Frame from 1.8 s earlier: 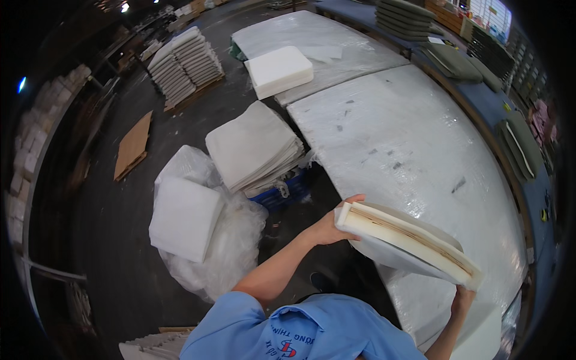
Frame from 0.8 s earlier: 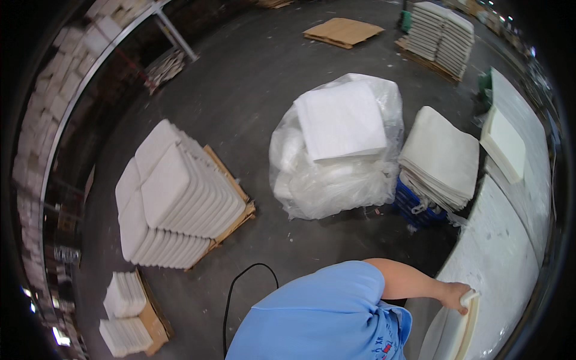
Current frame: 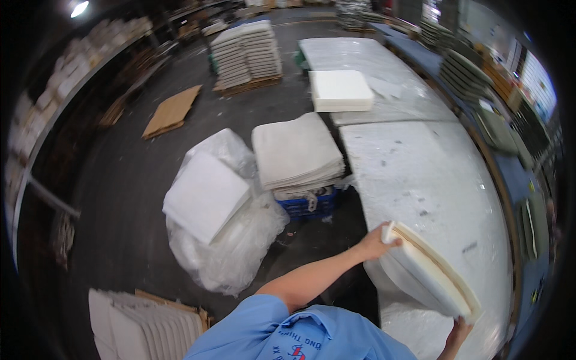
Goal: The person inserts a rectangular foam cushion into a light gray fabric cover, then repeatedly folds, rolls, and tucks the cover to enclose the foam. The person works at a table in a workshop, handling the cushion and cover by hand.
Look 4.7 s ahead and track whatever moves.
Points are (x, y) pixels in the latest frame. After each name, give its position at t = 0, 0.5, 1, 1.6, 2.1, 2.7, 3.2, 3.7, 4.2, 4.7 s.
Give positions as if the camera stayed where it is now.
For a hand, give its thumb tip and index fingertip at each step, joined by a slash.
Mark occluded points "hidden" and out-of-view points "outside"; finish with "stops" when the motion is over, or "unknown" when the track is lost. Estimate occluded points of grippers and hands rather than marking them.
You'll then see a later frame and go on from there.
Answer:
white foam cushion with wooden board: (432, 270) (429, 279) (436, 264) (439, 256) (435, 246) (360, 265) (357, 286) (350, 300) (359, 307) (355, 313)
light gray fabric cushion cover: (403, 283) (404, 290) (410, 282) (412, 282) (416, 280) (401, 286) (395, 289) (392, 295) (397, 299) (392, 300)
left hand: (402, 240)/(396, 226) (397, 247)/(392, 237) (400, 230)/(395, 221) (403, 219)/(399, 206) (389, 205)/(387, 197) (328, 216)/(343, 215) (315, 233)/(329, 222) (310, 240)/(322, 230) (313, 237)/(323, 231) (311, 246)/(323, 237)
right hand: (462, 315)/(473, 304) (456, 325)/(466, 315) (462, 305)/(470, 295) (448, 297)/(442, 292) (450, 274)/(441, 270) (362, 302)/(364, 295) (355, 324)/(361, 313) (344, 343)/(350, 333) (400, 356)/(395, 356) outside/(398, 356)

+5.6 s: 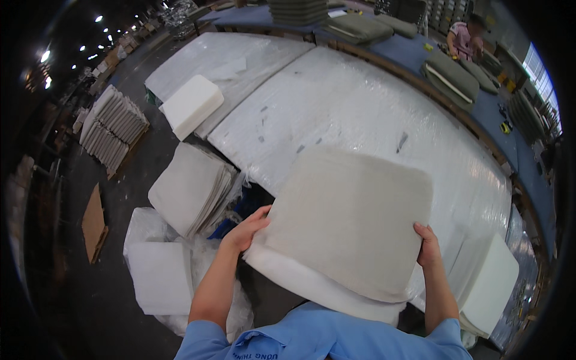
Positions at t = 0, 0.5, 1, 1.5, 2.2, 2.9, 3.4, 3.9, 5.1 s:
white foam cushion with wooden board: (320, 290) hidden hidden hidden hidden (354, 215) (361, 211) hidden hidden
light gray fabric cushion cover: (347, 220) (393, 172) (362, 203) (351, 199) (363, 233) (356, 273) (361, 269) (363, 267) (363, 265)
left hand: (272, 220)/(279, 208) (316, 96)/(333, 96) (348, 214)/(343, 211) (324, 212)/(316, 211) (318, 210)/(310, 208) (340, 220)/(335, 219) (350, 215)/(343, 220) (348, 207)/(341, 215) (331, 208)/(324, 216)
right hand: (415, 224)/(411, 217) (384, 272)/(393, 251) (391, 217)/(387, 207) (402, 159)/(394, 175) (417, 255)/(414, 260) (370, 223)/(374, 221) (373, 214)/(376, 219) (367, 208)/(371, 214) (376, 208)/(384, 218)

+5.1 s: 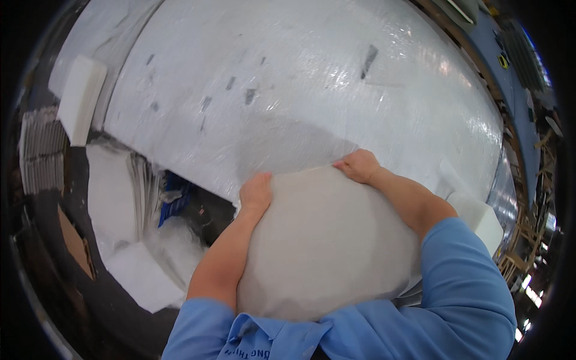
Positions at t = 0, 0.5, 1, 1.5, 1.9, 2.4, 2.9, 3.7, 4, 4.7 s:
light gray fabric cushion cover: (324, 243) (324, 240) (324, 236) (309, 222) (310, 218) (311, 216) (317, 212) (308, 209) (309, 214) (313, 220)
left hand: (270, 170)/(265, 179) (266, 182)/(259, 189) (277, 183)/(263, 179) (277, 166)/(270, 171) (277, 161)/(272, 169) (280, 159)/(274, 167) (263, 186)/(251, 189) (258, 168)/(255, 174) (254, 162)/(251, 172) (276, 173)/(269, 181)
right hand: (334, 162)/(347, 170) (335, 159)/(348, 166) (338, 165)/(346, 166) (316, 166)/(321, 165) (307, 160)/(311, 160) (307, 157)/(312, 159) (348, 156)/(348, 152) (334, 146)/(334, 156) (318, 162)/(329, 163) (323, 153)/(326, 157)

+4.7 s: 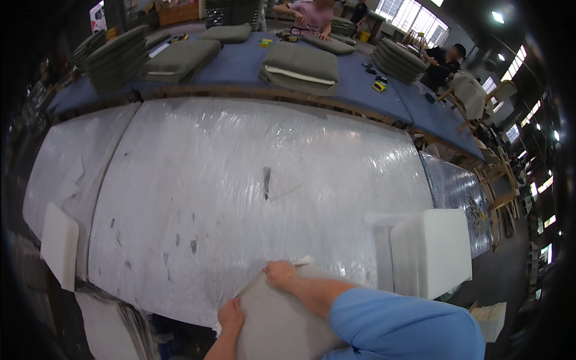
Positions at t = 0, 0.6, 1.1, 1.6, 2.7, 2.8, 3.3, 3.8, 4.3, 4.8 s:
left hand: (237, 297)/(235, 305) (232, 305)/(224, 310) (224, 305)/(224, 313) (221, 303)/(220, 308) (224, 301)/(225, 309) stops
right hand: (264, 269)/(270, 270) (278, 271)/(286, 269) (278, 264)/(285, 264) (284, 266)/(292, 263) (287, 263)/(290, 262) (287, 264)/(290, 263) (285, 262)/(289, 261) stops

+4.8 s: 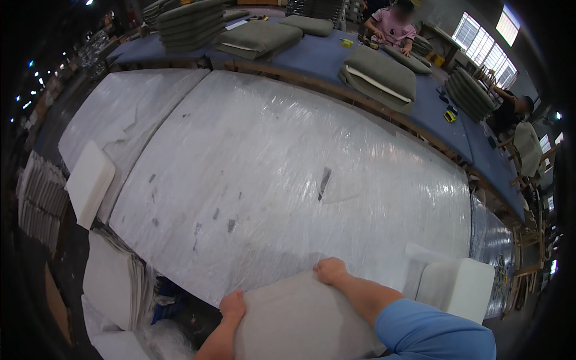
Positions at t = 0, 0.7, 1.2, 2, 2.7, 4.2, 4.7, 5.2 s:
light gray fabric cushion cover: (301, 319) (299, 316) (299, 315) (303, 313) (295, 315) (300, 328) (307, 328) (301, 334)
left hand: (240, 290)/(239, 298) (244, 287)/(240, 293) (259, 289)/(254, 293) (258, 284)/(254, 290) (256, 284)/(252, 290) (247, 291)/(246, 298) (232, 307)/(226, 298) (209, 329)/(218, 319)
right hand: (315, 268)/(321, 270) (319, 267)/(320, 267) (319, 267)/(320, 267) (315, 269)/(319, 268) (293, 271)/(297, 271) (315, 268)/(318, 269) (345, 250)/(346, 246) (397, 271)/(364, 281)

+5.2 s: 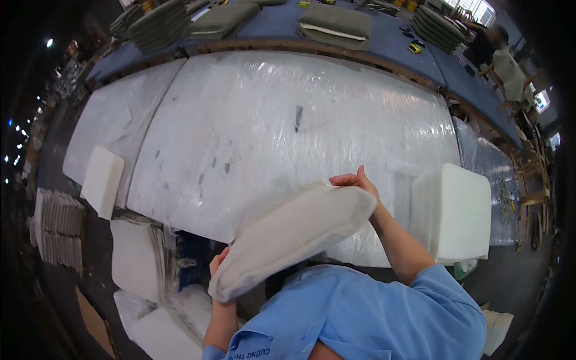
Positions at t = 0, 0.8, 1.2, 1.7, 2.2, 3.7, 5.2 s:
light gray fabric cushion cover: (292, 238) (272, 211) (282, 201) (314, 191) (314, 207) (324, 265) (330, 261)
left hand: (218, 256)/(225, 247) (183, 227)/(191, 213) (229, 139)/(248, 132) (298, 247)/(299, 253) (293, 244)/(306, 240) (275, 229)/(275, 232) (267, 234)/(264, 237)
right hand: (362, 165)/(335, 178) (362, 161)/(337, 167) (350, 235)/(340, 229) (321, 121)/(328, 111) (330, 111)/(330, 105) (293, 212)/(301, 213) (327, 195)/(330, 193)

